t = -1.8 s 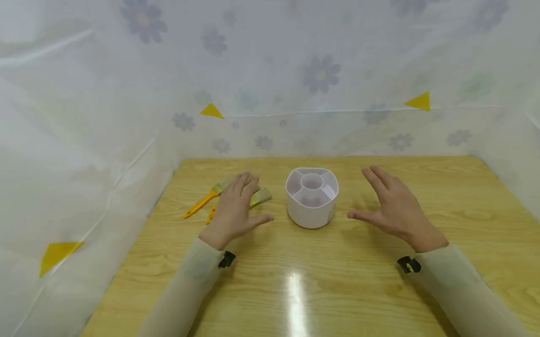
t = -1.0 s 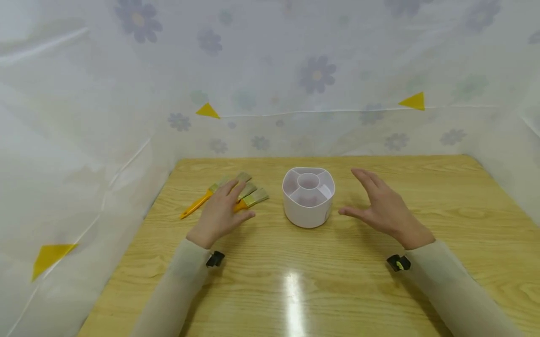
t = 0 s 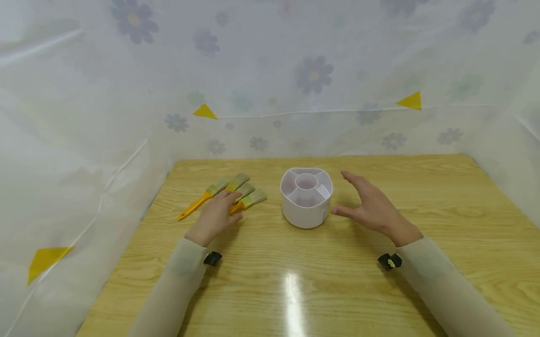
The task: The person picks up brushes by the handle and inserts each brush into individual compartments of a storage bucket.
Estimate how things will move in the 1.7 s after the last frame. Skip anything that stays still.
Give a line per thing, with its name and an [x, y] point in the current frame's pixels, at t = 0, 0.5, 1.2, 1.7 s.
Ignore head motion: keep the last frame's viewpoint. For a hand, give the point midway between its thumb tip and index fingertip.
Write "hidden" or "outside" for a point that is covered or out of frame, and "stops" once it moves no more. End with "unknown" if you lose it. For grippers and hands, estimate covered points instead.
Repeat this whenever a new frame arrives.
right hand: [339, 191] [336, 189] [333, 186] [329, 185]

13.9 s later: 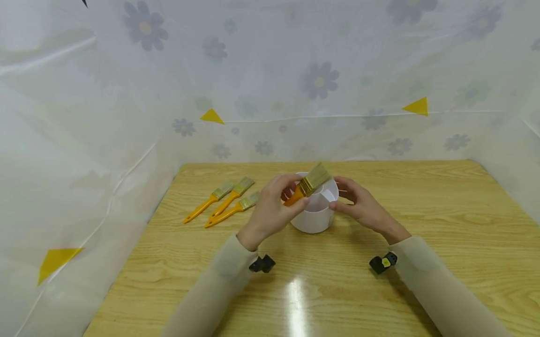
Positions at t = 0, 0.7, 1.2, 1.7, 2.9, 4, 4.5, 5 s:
orange-handled paintbrush: [300, 191] [309, 185] [312, 179] [313, 174] [314, 179] [313, 189] stops
left hand: [309, 188] [318, 181] [321, 175] [321, 168] [322, 173] [321, 184] stops

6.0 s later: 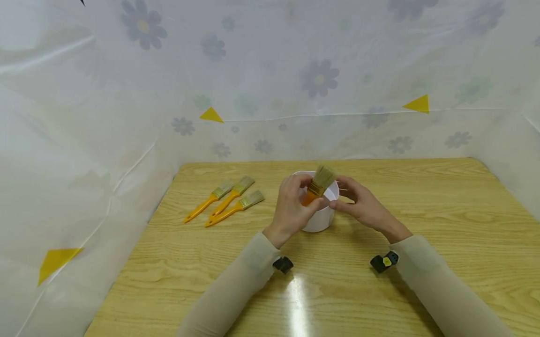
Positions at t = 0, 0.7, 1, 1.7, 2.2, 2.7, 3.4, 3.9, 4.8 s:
orange-handled paintbrush: [313, 194] [319, 198] [320, 200] [321, 201] [327, 196] stops
left hand: [323, 188] [323, 192] [323, 194] [320, 195] [315, 193] [308, 193] [290, 192] [280, 191] [272, 190]

